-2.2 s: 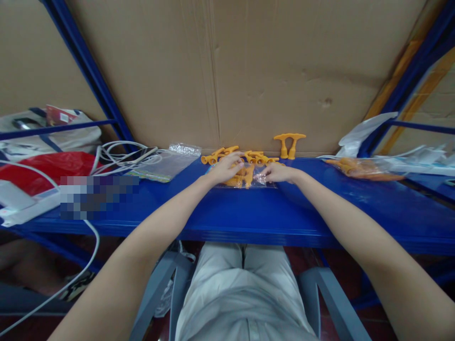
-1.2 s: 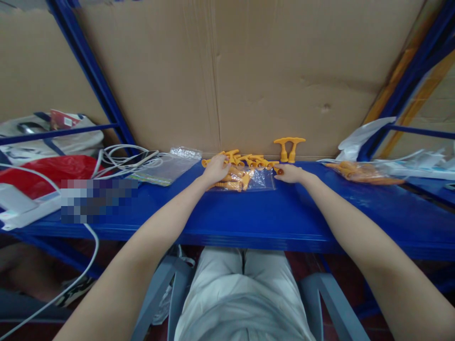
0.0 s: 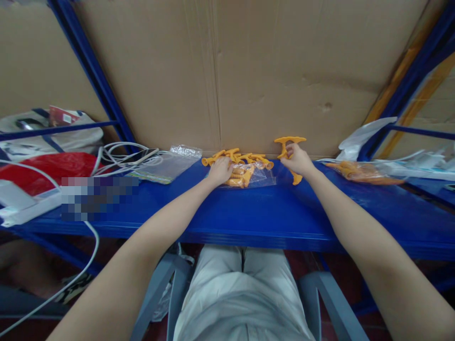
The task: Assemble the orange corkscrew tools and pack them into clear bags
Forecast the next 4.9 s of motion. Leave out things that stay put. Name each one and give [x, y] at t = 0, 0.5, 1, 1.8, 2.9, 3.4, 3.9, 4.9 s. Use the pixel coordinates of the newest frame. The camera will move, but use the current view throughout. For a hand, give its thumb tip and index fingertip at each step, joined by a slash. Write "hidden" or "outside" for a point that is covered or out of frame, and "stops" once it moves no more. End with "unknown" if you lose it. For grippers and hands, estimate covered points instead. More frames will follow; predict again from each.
orange T-handle corkscrew: [294, 170] [282, 182] [274, 181] [269, 173] [261, 173] [248, 177] hidden hidden
left hand: [230, 165]/[232, 163] [231, 163]/[232, 161] [240, 161]/[238, 162] [245, 168]/[242, 163] [249, 162]/[248, 167] [224, 155]/[219, 162] [229, 157]/[224, 175] [234, 169]/[239, 168]
right hand: [281, 159]/[283, 149] [263, 179]/[264, 170] [252, 176]/[249, 171] [261, 171]/[257, 171] [259, 168]/[266, 173] [250, 175]/[258, 180] [249, 177]/[256, 180] [259, 174]/[263, 177]

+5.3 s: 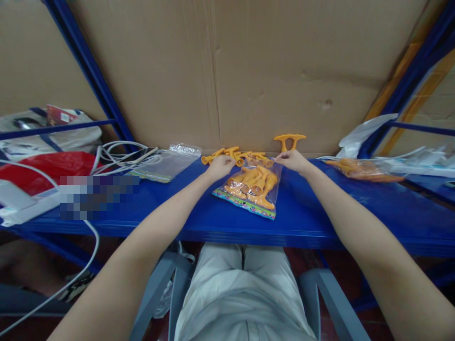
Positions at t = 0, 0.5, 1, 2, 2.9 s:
clear bag of orange corkscrews: [251, 187] [250, 188] [243, 193] [246, 190] [245, 188]
left hand: [235, 161]/[235, 167] [239, 168]/[240, 166] [234, 167]/[232, 168] [227, 172]/[229, 171] unknown
right hand: [271, 159]/[274, 163] [267, 169]/[270, 170] [260, 167]/[261, 167] [265, 174]/[266, 171] [256, 169]/[268, 171]

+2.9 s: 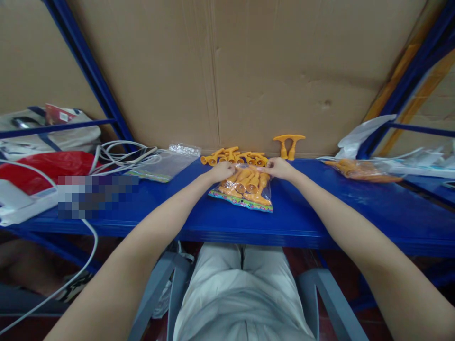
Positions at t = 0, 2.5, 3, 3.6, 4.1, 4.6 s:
clear bag of orange corkscrews: [245, 188] hidden [362, 165] [367, 165] stops

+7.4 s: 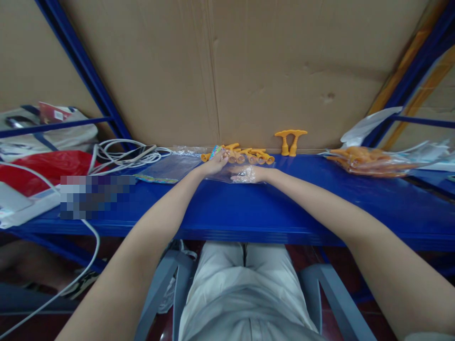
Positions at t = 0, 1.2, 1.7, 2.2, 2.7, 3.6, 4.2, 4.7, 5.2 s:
clear bag with colorful header: [232, 168] [238, 160] [236, 157] [235, 161] [236, 167] [244, 167] [249, 171] stops
orange T-handle corkscrew: [284, 142] [284, 142] [284, 142] [282, 140] [282, 133] [260, 168] [246, 176] [241, 172] [239, 174]
right hand: [231, 179]/[222, 174] [243, 162]/[239, 159] [298, 147]/[294, 147] [280, 154]/[278, 152] [286, 141]/[287, 132] [266, 169]/[263, 166] [253, 179]/[247, 175] [246, 174]/[242, 170] [251, 181]/[239, 169]

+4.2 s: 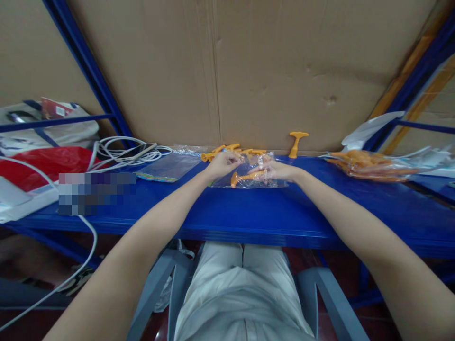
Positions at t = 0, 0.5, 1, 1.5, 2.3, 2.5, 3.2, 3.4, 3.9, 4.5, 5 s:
orange T-handle corkscrew: [296, 144] [296, 144] [296, 144] [296, 144] [296, 144] [296, 142] [296, 143] [302, 135] [286, 146] [292, 165] [263, 173]
left hand: [241, 162]/[240, 166] [229, 157]/[229, 154] unknown
right hand: [253, 180]/[247, 176] [245, 175]/[241, 171] [250, 182]/[238, 169] [252, 179]/[248, 177] [258, 168]/[254, 168] [288, 146]/[285, 144] [289, 157]/[287, 151] [292, 150]/[291, 147] [293, 147]/[294, 145] [297, 163]/[295, 161] [265, 180]/[261, 178]

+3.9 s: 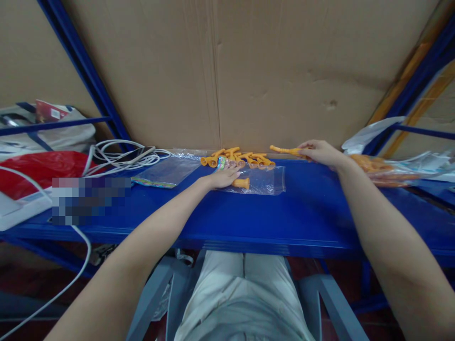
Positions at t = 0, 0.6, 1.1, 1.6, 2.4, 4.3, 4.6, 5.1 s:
orange T-handle corkscrew: [287, 151] [293, 171] [264, 178] [253, 178] [248, 175] stops
left hand: [240, 172]/[243, 165] [240, 172]/[241, 165] [241, 172]/[240, 163] [245, 168]/[246, 158] [238, 157]/[246, 159] [233, 156]/[242, 158] [235, 157]/[243, 162] [246, 173]/[250, 171]
right hand: [294, 151]/[295, 149] [299, 167]/[296, 166] [266, 185]/[262, 182] [258, 181]/[250, 173] [255, 177]/[251, 171] [253, 176]/[253, 173] [252, 176]/[252, 171] [252, 173]/[256, 171]

